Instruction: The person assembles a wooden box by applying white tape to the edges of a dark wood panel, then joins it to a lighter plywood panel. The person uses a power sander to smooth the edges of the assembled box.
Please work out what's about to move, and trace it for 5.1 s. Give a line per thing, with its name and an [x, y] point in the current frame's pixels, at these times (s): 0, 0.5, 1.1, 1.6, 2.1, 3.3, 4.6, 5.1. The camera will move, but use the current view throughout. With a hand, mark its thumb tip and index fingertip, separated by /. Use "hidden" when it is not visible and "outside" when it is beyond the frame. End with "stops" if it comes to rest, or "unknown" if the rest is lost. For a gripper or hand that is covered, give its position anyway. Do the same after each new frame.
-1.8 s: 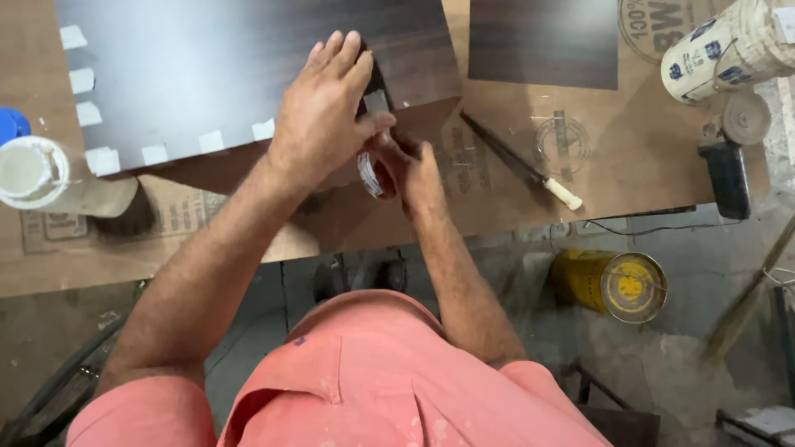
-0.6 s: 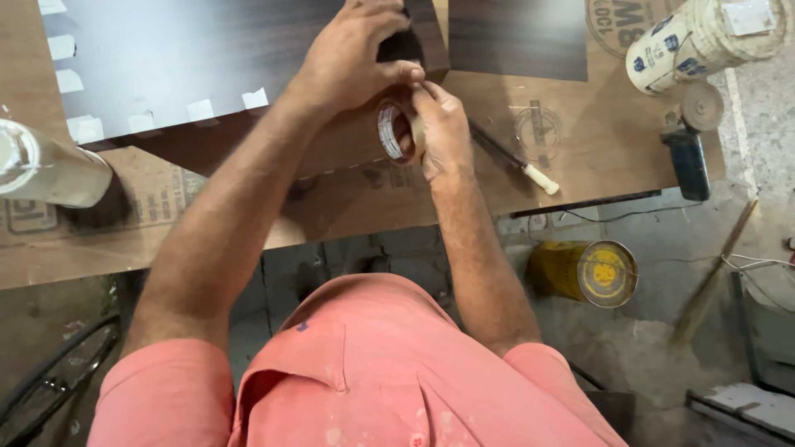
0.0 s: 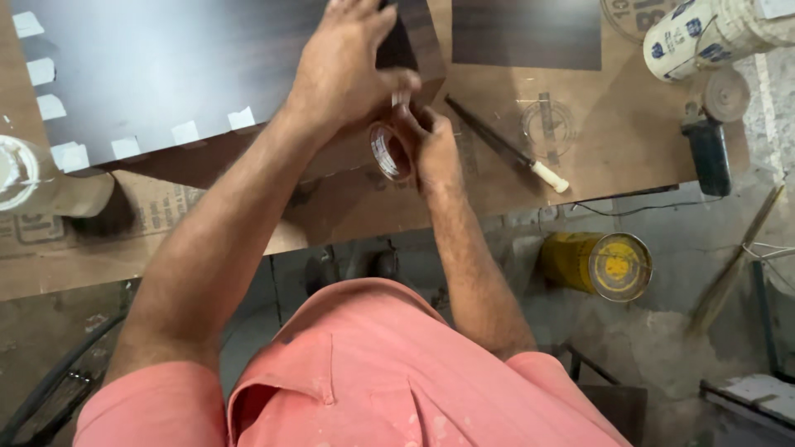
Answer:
wooden box with dark laminate panels: [230, 75] [219, 64] [235, 81] [238, 79] [246, 60] outside [244, 114] [257, 105]
roll of white masking tape: [393, 150] [350, 220] [422, 154] [415, 142] [380, 194] hidden [465, 153] [508, 220]
left hand: [412, 82]/[390, 6] [401, 103]/[399, 17] [429, 92]/[419, 96] [430, 53]/[405, 23] [432, 93]/[416, 32] [311, 128]/[204, 124] [190, 223]/[166, 183] [265, 180]/[247, 144]
right hand: [396, 105]/[383, 117] [347, 176]/[340, 188] [429, 108]/[419, 122] [422, 106]/[411, 121] [387, 142]/[376, 154] outside [465, 141]/[478, 123] [512, 211]/[519, 199]

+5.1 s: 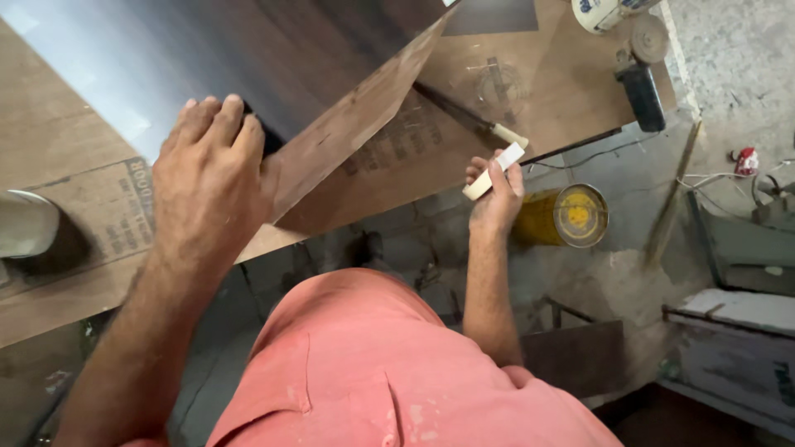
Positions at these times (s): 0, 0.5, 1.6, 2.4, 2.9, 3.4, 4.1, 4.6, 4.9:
wooden box with dark laminate panels: [248, 81] [298, 104] [269, 61] outside outside outside outside outside outside
roll of white masking tape: [492, 174] [525, 141] [507, 94] stops
left hand: [271, 155]/[249, 120] [441, 78]/[447, 43] [248, 189]/[211, 189] unknown
right hand: [496, 163]/[499, 151] [525, 126]/[525, 116] [414, 50]/[407, 31] outside outside outside outside [63, 1]/outside outside

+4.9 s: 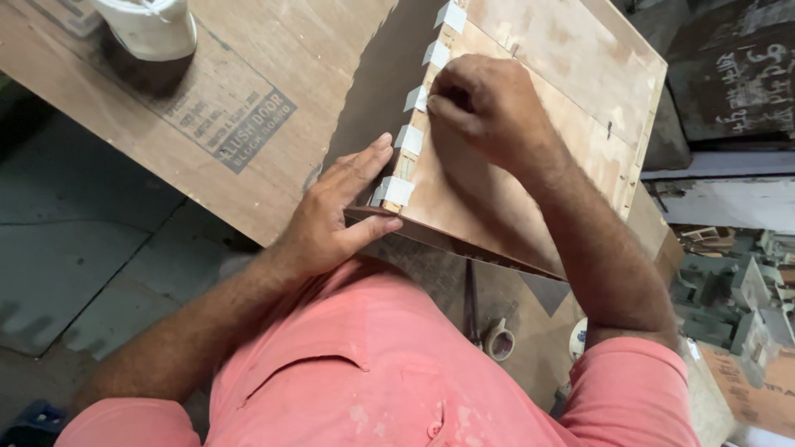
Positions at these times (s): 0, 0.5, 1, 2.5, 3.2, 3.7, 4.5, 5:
wooden box with dark laminate panels: [503, 137] [491, 151] stops
piece of white tape: [417, 99] [417, 99] [417, 99] [424, 106] [410, 122] [401, 133] [395, 108] [395, 122]
left hand: [397, 228]/[390, 150] [389, 125]/[398, 73] [395, 125]/[407, 75] [432, 107]/[442, 101] [334, 139]/[333, 133] [419, 156]/[402, 118] [403, 145]/[391, 88] [403, 154]/[392, 108]
right hand: [433, 103]/[439, 90] [437, 101]/[444, 89] [437, 99]/[447, 94] [499, 74]/[496, 77] [493, 83]/[492, 85] [501, 84]/[502, 70] [494, 86]/[495, 71] [492, 85]/[492, 70]

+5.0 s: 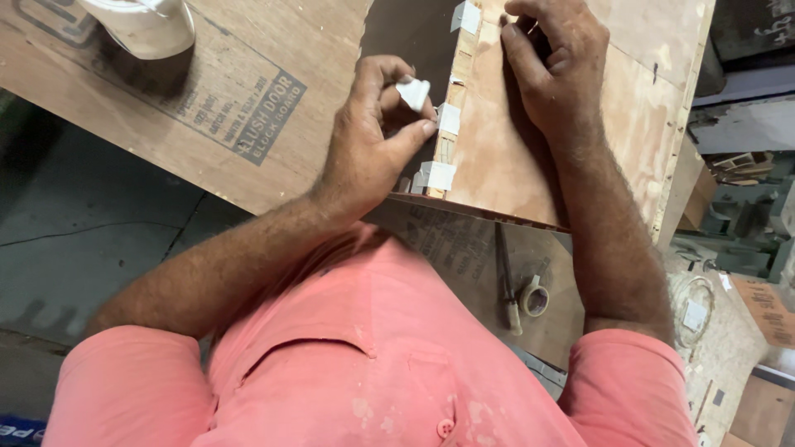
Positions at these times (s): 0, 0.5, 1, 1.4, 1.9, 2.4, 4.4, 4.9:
piece of white tape: [414, 92] [422, 43] [426, 46] [428, 54] [429, 66] [393, 149] hidden [323, 187]
piece of white tape: [448, 118] [448, 118] [448, 118] [446, 116] [426, 86] hidden hidden hidden
left hand: [425, 125]/[409, 77] [427, 107]/[420, 37] [411, 124]/[418, 46] [424, 117]/[416, 58] [415, 119]/[408, 86] [389, 154]/[389, 97] [351, 169]/[366, 171] [314, 158]/[321, 145]
right hand: [515, 33]/[514, 16] [513, 36]/[512, 14] [513, 32]/[515, 19] [517, 37]/[515, 22] [516, 35]/[515, 21] [513, 33]/[515, 41] [510, 34]/[519, 36] [455, 187]/[451, 176]

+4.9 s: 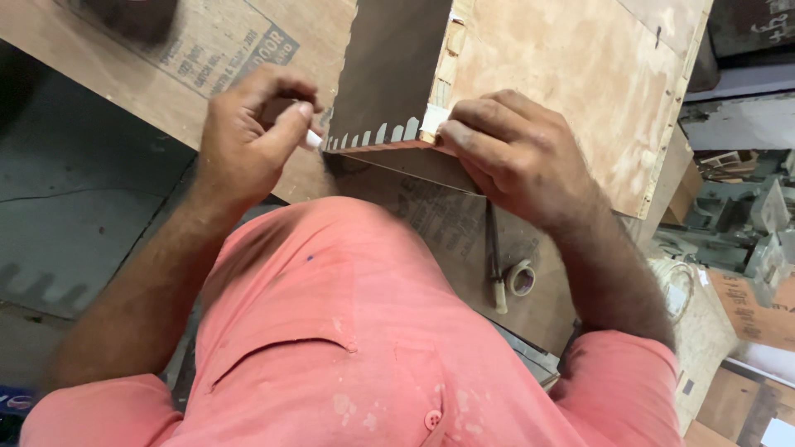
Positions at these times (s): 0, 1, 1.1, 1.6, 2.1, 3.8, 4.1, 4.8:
piece of white tape: [311, 139] [313, 147] [311, 146] [328, 147] [371, 34] hidden hidden outside
piece of white tape: [435, 119] [425, 111] [424, 110] [488, 72] [560, 29] hidden hidden hidden
left hand: [302, 107]/[310, 94] [305, 116]/[314, 104] [303, 116]/[312, 104] [322, 112]/[330, 93] outside outside outside outside
right hand: [449, 142]/[446, 128] [443, 103]/[446, 84] [445, 113]/[437, 93] [461, 76]/[460, 69] [509, 6]/outside unknown

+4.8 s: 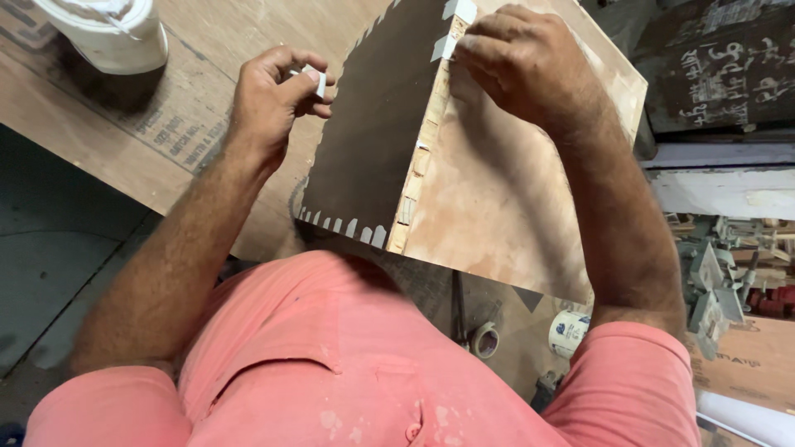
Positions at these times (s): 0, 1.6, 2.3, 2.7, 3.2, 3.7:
piece of white tape: [316, 82] hidden [298, 34] [312, 26] outside outside
piece of white tape: [460, 9] [460, 9] [460, 9] [455, 10] outside outside

